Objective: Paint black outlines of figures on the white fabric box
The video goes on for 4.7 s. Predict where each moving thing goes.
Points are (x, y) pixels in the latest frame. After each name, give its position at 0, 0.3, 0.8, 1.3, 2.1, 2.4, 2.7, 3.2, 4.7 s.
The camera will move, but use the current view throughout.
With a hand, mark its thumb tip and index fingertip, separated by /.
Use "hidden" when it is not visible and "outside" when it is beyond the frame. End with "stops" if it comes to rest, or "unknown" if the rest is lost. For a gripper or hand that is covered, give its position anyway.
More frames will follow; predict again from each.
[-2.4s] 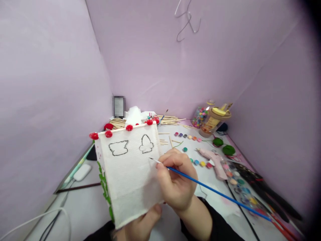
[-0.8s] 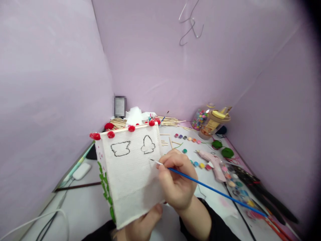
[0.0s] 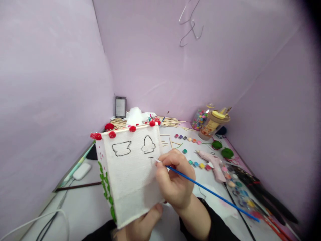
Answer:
thin blue paintbrush: (198, 183) (198, 184) (200, 183) (197, 182) (200, 184) (197, 184) (197, 185) (199, 185) (206, 162)
left hand: (155, 204)/(159, 193) (156, 203)/(162, 197) (155, 202)/(161, 194) (157, 201)/(164, 198) (156, 203)/(162, 195) (156, 203)/(160, 194) (157, 202)/(162, 194) (159, 201)/(166, 198) (153, 201)/(160, 199)
right hand: (162, 161)/(162, 170) (162, 161)/(162, 170) (162, 164)/(163, 173) (161, 161)/(161, 169) (161, 165)/(164, 173) (160, 163)/(162, 172) (160, 162)/(161, 171) (163, 162)/(164, 171) (193, 154)/(192, 155)

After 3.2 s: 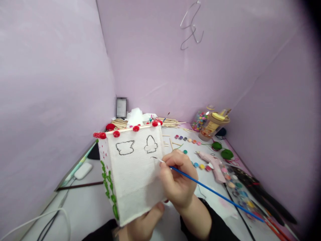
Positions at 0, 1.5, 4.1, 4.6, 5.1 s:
white fabric box with red and green decorations: (135, 175) (130, 171) hidden (129, 169) (136, 172)
thin blue paintbrush: (200, 183) (206, 163) (191, 157) (193, 157) (207, 175)
right hand: (165, 162)/(166, 170) (193, 154)/(192, 155) (185, 156)/(183, 158) (187, 155)/(186, 159) (177, 166)/(177, 167)

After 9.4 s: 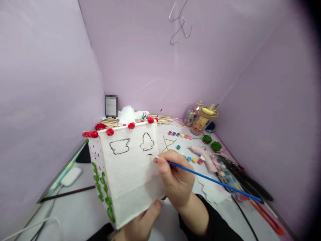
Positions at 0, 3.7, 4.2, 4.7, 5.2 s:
white fabric box with red and green decorations: (131, 173) (118, 168) (120, 170) (125, 171) (128, 169)
thin blue paintbrush: (198, 174) (185, 151) (185, 152) (205, 158) (203, 162)
left hand: (155, 199)/(163, 189) (146, 205)/(149, 195) (147, 203)/(154, 201) (150, 199)/(158, 195) (154, 196)/(162, 193)
right hand: (160, 157)/(157, 164) (178, 152)/(176, 154) (178, 153)/(176, 155) (192, 153)/(187, 155) (171, 153)/(171, 152)

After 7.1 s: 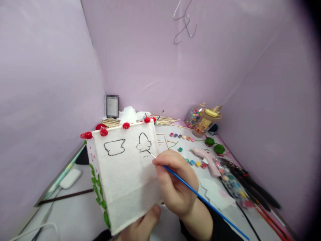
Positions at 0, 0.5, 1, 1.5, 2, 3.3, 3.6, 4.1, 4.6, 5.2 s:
thin blue paintbrush: (188, 187) (201, 192) (192, 193) (191, 192) (192, 193) (198, 194) (198, 194) (199, 193) (198, 192) (200, 190)
right hand: (161, 166)/(153, 165) (159, 170)/(159, 175) (156, 169)/(154, 174) (156, 168)/(155, 174) (156, 168)/(154, 174) (155, 170)/(153, 176) (155, 170)/(153, 176) (156, 170)/(154, 176) (155, 168)/(153, 175) (158, 168)/(156, 173)

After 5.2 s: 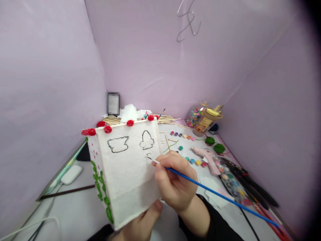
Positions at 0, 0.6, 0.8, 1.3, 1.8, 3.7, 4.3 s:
left hand: (155, 200)/(158, 188) (153, 198)/(158, 187) (152, 199)/(158, 189) (154, 198)/(160, 185) (155, 197)/(157, 180) (154, 198)/(160, 187) (155, 197)/(158, 177)

